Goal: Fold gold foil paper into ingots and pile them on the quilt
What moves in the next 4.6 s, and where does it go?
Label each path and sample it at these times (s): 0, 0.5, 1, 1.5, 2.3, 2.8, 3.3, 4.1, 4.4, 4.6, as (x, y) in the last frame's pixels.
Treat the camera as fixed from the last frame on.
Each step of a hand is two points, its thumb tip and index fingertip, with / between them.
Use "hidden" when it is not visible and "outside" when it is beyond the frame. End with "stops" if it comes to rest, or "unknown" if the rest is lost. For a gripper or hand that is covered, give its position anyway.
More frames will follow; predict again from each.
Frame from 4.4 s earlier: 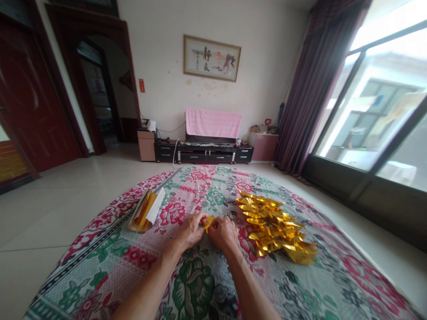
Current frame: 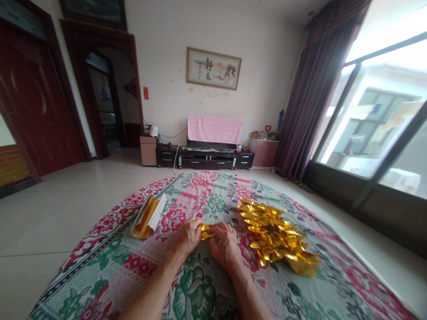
left hand: (199, 225)/(206, 226) (198, 225)/(204, 221) (194, 234)/(206, 231) (199, 235)/(205, 236) (202, 231)/(207, 231) (200, 232)/(208, 234) stops
right hand: (213, 239)/(207, 235) (206, 242)/(201, 239) (209, 236)/(204, 237) (209, 239)/(204, 236) (208, 241)/(207, 243) (210, 242)/(208, 244) (208, 240)/(206, 243) (212, 237)/(210, 242) stops

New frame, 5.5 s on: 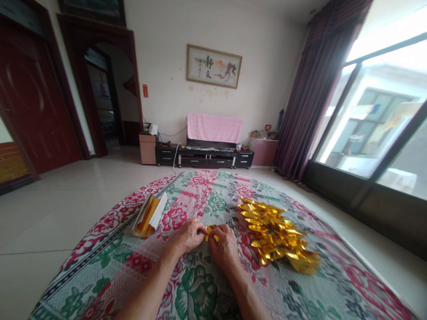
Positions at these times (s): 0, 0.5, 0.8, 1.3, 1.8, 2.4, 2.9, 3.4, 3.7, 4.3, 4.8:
left hand: (204, 234)/(207, 234) (201, 231)/(207, 234) (201, 233)/(207, 235) (202, 235)/(207, 234) (203, 235)/(208, 235) (199, 226)/(204, 226) (203, 232)/(203, 233) (199, 227)/(203, 231) (200, 228)/(205, 233) (193, 234)/(207, 228) (194, 234)/(207, 229)
right hand: (213, 236)/(209, 237) (213, 237)/(208, 237) (210, 235)/(209, 237) (214, 238)/(210, 234) (224, 235)/(218, 227) (218, 235)/(213, 233) (215, 236)/(212, 235) (213, 239)/(207, 231) (213, 236)/(208, 234) (210, 234)/(205, 234) (210, 231)/(206, 234)

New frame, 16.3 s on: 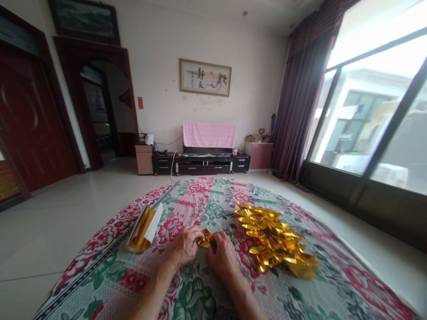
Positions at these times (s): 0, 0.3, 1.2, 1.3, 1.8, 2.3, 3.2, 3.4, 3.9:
left hand: (193, 243)/(205, 240) (196, 241)/(205, 239) (200, 243)/(207, 243) (201, 245)/(207, 243) (205, 239)/(208, 243) (204, 242)/(207, 245) (203, 236)/(210, 231) stops
right hand: (215, 248)/(209, 244) (216, 243)/(208, 244) (218, 241)/(211, 242) (218, 240)/(211, 242) (217, 245)/(211, 243) (218, 243)/(211, 243) (216, 239)/(212, 236) stops

